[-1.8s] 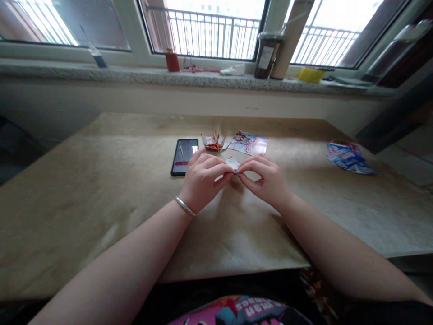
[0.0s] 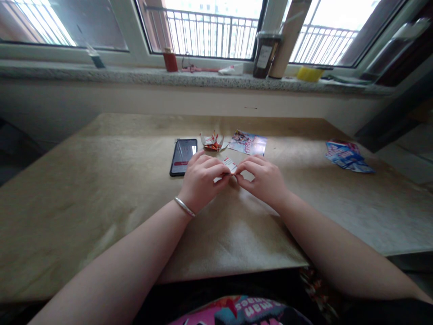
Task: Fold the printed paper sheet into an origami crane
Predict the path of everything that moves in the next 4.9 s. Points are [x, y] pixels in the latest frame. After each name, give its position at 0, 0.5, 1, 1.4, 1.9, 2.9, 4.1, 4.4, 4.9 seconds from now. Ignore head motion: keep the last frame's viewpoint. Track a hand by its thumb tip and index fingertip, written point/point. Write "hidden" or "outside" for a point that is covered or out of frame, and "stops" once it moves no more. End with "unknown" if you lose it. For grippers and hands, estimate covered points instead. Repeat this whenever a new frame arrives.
red printed paper sheet: [231, 167] [230, 166] [231, 166] [231, 166] [236, 151] [237, 157] [238, 170] stops
left hand: [229, 174]/[227, 176] [229, 173]/[227, 175] [230, 174]/[226, 175] [230, 173]/[228, 172] [225, 169]/[220, 148] [226, 171]/[230, 162] [226, 178]/[231, 174] [225, 172]/[229, 171] [235, 185]/[235, 170]
right hand: [238, 174]/[237, 176] [238, 174]/[237, 174] [239, 174]/[239, 174] [240, 171]/[239, 173] [244, 161]/[249, 162] [238, 166]/[240, 149] [236, 168]/[238, 164] [237, 168]/[240, 164] [239, 165]/[244, 164]

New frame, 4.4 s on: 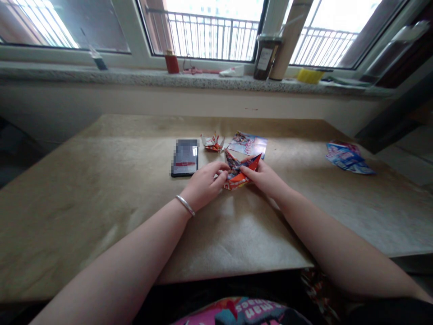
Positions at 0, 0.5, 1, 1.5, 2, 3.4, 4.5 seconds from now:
red printed paper sheet: [239, 171] [241, 170] [242, 175] [232, 166] [231, 160] [229, 162] [232, 164]
left hand: [227, 173]/[231, 172] [236, 185]/[236, 171] [239, 194]/[240, 172] [225, 172]/[224, 162] [227, 169]/[217, 146] [230, 174]/[224, 160] [227, 167]/[225, 167]
right hand: [238, 168]/[241, 165] [240, 166]/[245, 165] [239, 164]/[244, 165] [244, 159]/[241, 163] [243, 162]/[245, 163] [243, 163]/[249, 159] [242, 166]/[237, 165]

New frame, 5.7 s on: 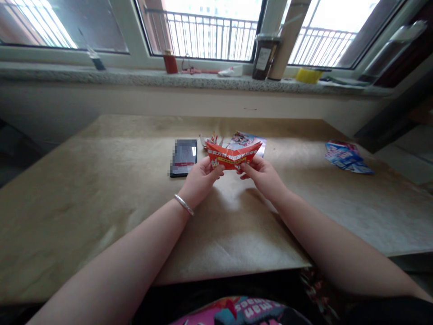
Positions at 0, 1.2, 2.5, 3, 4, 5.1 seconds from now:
red printed paper sheet: [232, 160] [228, 167] [231, 164] [233, 167] [232, 169] [233, 174]
left hand: [227, 167]/[226, 162] [230, 177]/[232, 169] [230, 171]/[229, 167] [229, 169]/[225, 163] [229, 169]/[227, 164] [231, 173]/[229, 171]
right hand: [239, 165]/[239, 163] [229, 177]/[233, 171] [231, 172]/[235, 170] [233, 170]/[234, 170] [236, 169]/[237, 167] [234, 172]/[236, 172]

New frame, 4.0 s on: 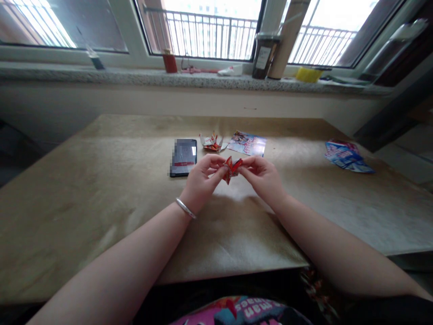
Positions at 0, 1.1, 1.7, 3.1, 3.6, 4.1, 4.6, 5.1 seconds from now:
red printed paper sheet: [231, 169] [232, 173] [232, 176] [231, 177] [231, 182] [231, 184] [230, 186] [233, 182]
left hand: [229, 169]/[227, 164] [231, 173]/[229, 171] [231, 176]/[230, 174] [233, 175]/[231, 173] [233, 175]/[228, 172] [235, 178]/[230, 172] [231, 174]/[228, 175] [234, 177]/[234, 166]
right hand: [236, 169]/[237, 167] [234, 172]/[236, 172] [234, 175]/[236, 176] [232, 176]/[233, 175] [231, 175]/[233, 174] [232, 173]/[234, 173] [230, 176]/[232, 175] [234, 169]/[236, 167]

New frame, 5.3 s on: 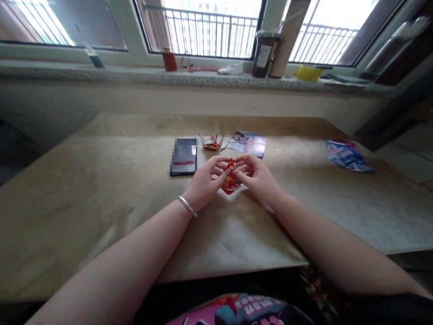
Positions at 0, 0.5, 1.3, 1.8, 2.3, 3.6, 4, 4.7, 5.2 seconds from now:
left hand: [232, 173]/[231, 162] [230, 179]/[230, 170] [225, 185]/[231, 187] [220, 189]/[229, 191] [221, 189]/[228, 189] [223, 191]/[231, 188] [223, 193]/[234, 188] [217, 193]/[232, 189] [216, 193]/[228, 183]
right hand: [231, 172]/[234, 164] [234, 173]/[234, 172] [231, 182]/[231, 179] [233, 187]/[229, 189] [236, 188]/[229, 189] [237, 184]/[236, 188] [239, 180]/[236, 182] [232, 180]/[226, 175] [235, 175]/[228, 165]

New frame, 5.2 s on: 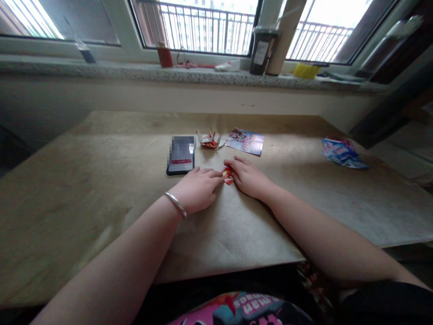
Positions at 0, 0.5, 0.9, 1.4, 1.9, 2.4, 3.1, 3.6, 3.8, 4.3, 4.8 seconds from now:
red printed paper sheet: [228, 174] [228, 172] [229, 178] [229, 181] [228, 181] [227, 179] [225, 181] stops
left hand: [213, 191]/[226, 181] [219, 187]/[226, 179] [221, 182]/[223, 182] [222, 182]/[219, 181] [220, 178]/[223, 177] [218, 179]/[222, 175] [217, 179]/[215, 181] [210, 179]/[209, 181] [210, 179]/[209, 181] [218, 179]/[218, 183] [211, 178]/[209, 181]
right hand: [233, 173]/[225, 163] [233, 172]/[232, 169] [234, 175]/[224, 171] [230, 189]/[229, 181] [234, 177]/[230, 178] [235, 179]/[231, 173] [234, 180]/[232, 180] [239, 181]/[237, 182] [235, 181]/[230, 181] [233, 180]/[233, 182] [240, 183]/[241, 183]

